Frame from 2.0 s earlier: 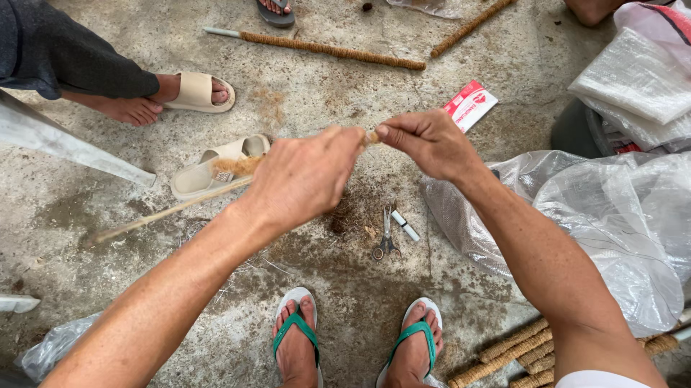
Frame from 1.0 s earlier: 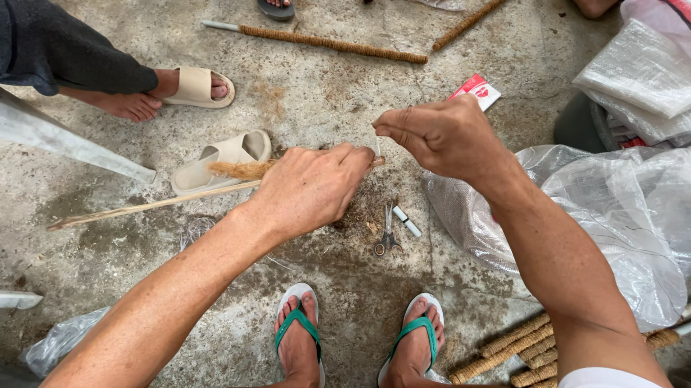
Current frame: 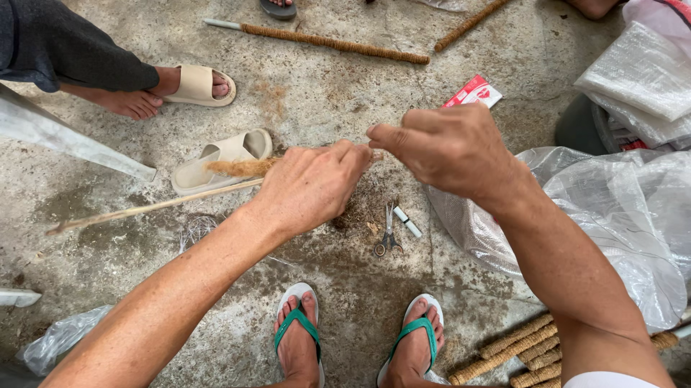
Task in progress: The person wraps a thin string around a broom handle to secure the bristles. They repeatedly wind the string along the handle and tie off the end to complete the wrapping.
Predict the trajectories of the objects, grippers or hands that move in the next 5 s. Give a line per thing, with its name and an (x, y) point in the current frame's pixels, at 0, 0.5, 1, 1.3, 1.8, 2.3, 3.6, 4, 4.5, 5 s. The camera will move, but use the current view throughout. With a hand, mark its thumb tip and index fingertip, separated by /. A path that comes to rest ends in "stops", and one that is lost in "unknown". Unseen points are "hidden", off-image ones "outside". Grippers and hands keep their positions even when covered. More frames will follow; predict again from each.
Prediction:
thin stick with brown fiber bristles: (374, 157) (366, 139) (352, 126) (348, 126) (378, 159) (365, 152) (354, 145) (377, 163) (344, 141) (338, 129)
thin white string: (373, 147) (369, 138) (355, 138) (353, 141) (376, 146) (372, 143) (361, 140) (375, 153) (355, 145) (349, 147)
left hand: (356, 168)/(356, 159) (360, 150)/(355, 138) (344, 141)/(335, 133) (334, 143)/(332, 137) (349, 182)/(357, 174) (362, 168)/(347, 167) (355, 156)/(341, 153) (364, 179)/(357, 174) (350, 150)/(331, 148) (333, 140)/(324, 146)
right hand: (378, 143)/(373, 135) (371, 142)/(361, 143) (360, 163)/(360, 151) (381, 170)/(364, 150) (378, 145)/(379, 135) (382, 134)/(375, 126) (388, 147)/(373, 140) (381, 143)/(381, 141) (364, 161)/(355, 153) (379, 177)/(359, 163)

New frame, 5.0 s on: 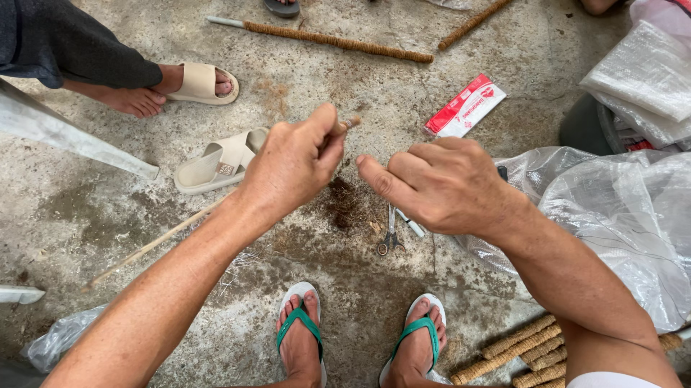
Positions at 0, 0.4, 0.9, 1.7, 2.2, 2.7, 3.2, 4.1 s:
thin stick with brown fiber bristles: (342, 127) (386, 171) (339, 122) (365, 155) (357, 151) (342, 131) (353, 140) (363, 144)
thin white string: (354, 145) (381, 144) (356, 127) (366, 145) (372, 143) (355, 139) (356, 146) (372, 140)
left hand: (338, 138)/(328, 144) (374, 183)/(366, 175) (339, 133)/(326, 135) (362, 167)/(352, 153) (360, 161)/(345, 157) (344, 139)/(332, 136) (351, 149)/(335, 152) (364, 154)/(345, 158)
right hand: (384, 175)/(364, 161) (380, 127)/(381, 117) (372, 145)/(362, 143) (389, 141)/(374, 137) (377, 151)/(365, 142) (362, 167)/(360, 154) (374, 166)/(358, 148) (372, 145)/(363, 145)

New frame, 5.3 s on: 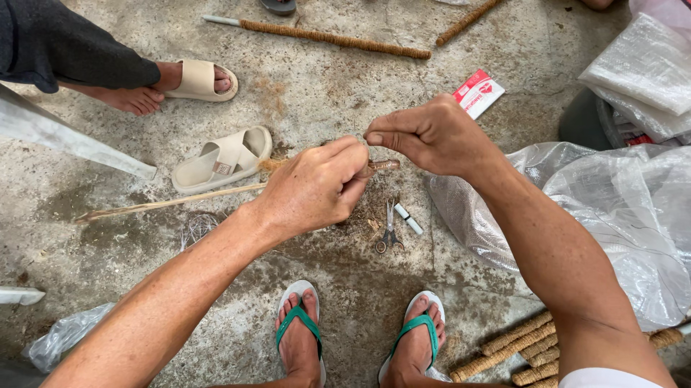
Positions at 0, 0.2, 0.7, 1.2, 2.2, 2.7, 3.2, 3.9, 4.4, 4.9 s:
thin stick with brown fiber bristles: (373, 167) (365, 159) (341, 124) (347, 142) (337, 113) (353, 143) (382, 161) (388, 96) (394, 142) (387, 164)
thin white string: (369, 153) (367, 154) (349, 140) (352, 142) (346, 130) (353, 149) (378, 148) (399, 93) (404, 141) (391, 160)
left hand: (359, 179)/(350, 173) (362, 169)/(348, 170) (336, 138)/(328, 138) (346, 154)/(329, 156) (337, 124)/(323, 128) (345, 157)/(335, 160) (376, 174)/(363, 173) (384, 105)/(379, 100) (397, 152)/(391, 137) (390, 170)/(382, 170)
right hand: (375, 136)/(372, 136) (371, 149)/(359, 141) (357, 169)/(360, 161) (370, 153)/(352, 140) (357, 155)/(353, 153) (378, 162)/(364, 152) (385, 137)/(381, 134) (408, 110)/(393, 99) (408, 156)/(407, 138) (393, 167)/(394, 159)

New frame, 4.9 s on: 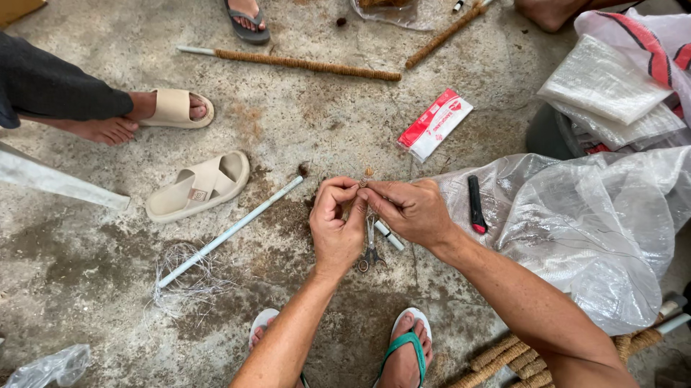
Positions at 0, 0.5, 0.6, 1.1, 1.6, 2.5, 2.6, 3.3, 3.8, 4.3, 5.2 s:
left hand: (364, 195)/(356, 196) (355, 191)/(357, 177) (357, 191)/(361, 181) (361, 197)/(359, 183) (361, 197)/(360, 185) (362, 200)/(364, 190) (362, 198)/(363, 188) (354, 191)/(353, 183) (361, 196)/(359, 189) (357, 198)/(358, 178) (363, 197)/(363, 190)

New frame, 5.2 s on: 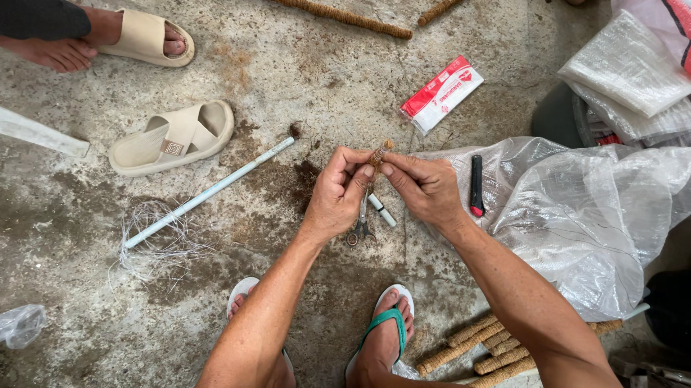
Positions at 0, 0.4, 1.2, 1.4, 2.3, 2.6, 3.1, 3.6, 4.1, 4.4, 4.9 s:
thin stick with brown fiber bristles: (375, 161) (374, 162) (363, 155) (348, 144) (397, 189) (409, 198) (367, 161) (380, 173) (400, 192) (383, 176) (371, 168)
thin white string: (380, 155) (380, 156) (371, 153) (363, 155) (394, 176) (403, 179) (379, 173) (381, 179) (400, 183) (388, 176) (375, 178)
left hand: (372, 169)/(372, 161) (372, 172)/(373, 166) (357, 167)/(358, 161) (344, 154)/(346, 149) (393, 200)/(393, 192) (400, 210)/(398, 206) (366, 169)/(361, 166) (376, 186)/(375, 179) (394, 204)/(386, 199) (379, 188)/(374, 182) (368, 179)/(363, 175)
right hand: (385, 170)/(384, 156) (383, 169)/(384, 155) (384, 173)/(380, 157) (378, 178)/(375, 163) (407, 165)/(397, 168) (407, 160)/(408, 157) (389, 190)/(384, 179) (402, 204)/(389, 184) (407, 172)/(406, 166) (392, 183)/(383, 181) (399, 212)/(385, 188)

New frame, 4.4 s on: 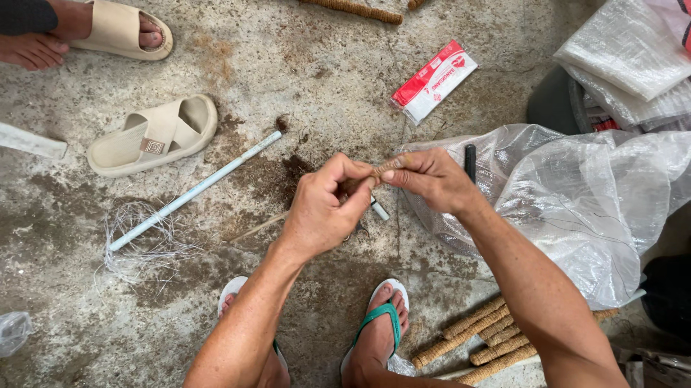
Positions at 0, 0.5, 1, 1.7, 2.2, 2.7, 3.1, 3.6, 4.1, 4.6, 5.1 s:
thin stick with brown fiber bristles: (376, 172) (363, 164) (389, 194) (360, 162) (371, 174) (389, 195) (365, 157) (367, 162) (372, 164) (377, 157) (372, 161)
thin white string: (381, 170) (367, 175) (387, 184) (366, 168) (371, 180) (389, 188) (374, 152) (375, 154) (381, 152) (382, 149) (376, 155)
left hand: (372, 185)/(366, 179) (360, 176)/(355, 171) (379, 205)/(377, 203) (357, 172)/(351, 171) (364, 184)/(359, 183) (379, 207)/(372, 200) (363, 164)/(344, 162) (368, 171)/(354, 156) (361, 166)/(364, 156) (371, 177)/(372, 161) (367, 177)/(364, 158)
right hand: (386, 178)/(376, 175) (393, 209)/(377, 185) (392, 173)/(391, 171) (376, 188)/(369, 174) (393, 203)/(386, 187) (397, 180)/(394, 174) (382, 170)/(372, 154) (378, 169)/(373, 156) (384, 167)/(380, 154) (386, 166)/(381, 151) (377, 169)/(374, 154)

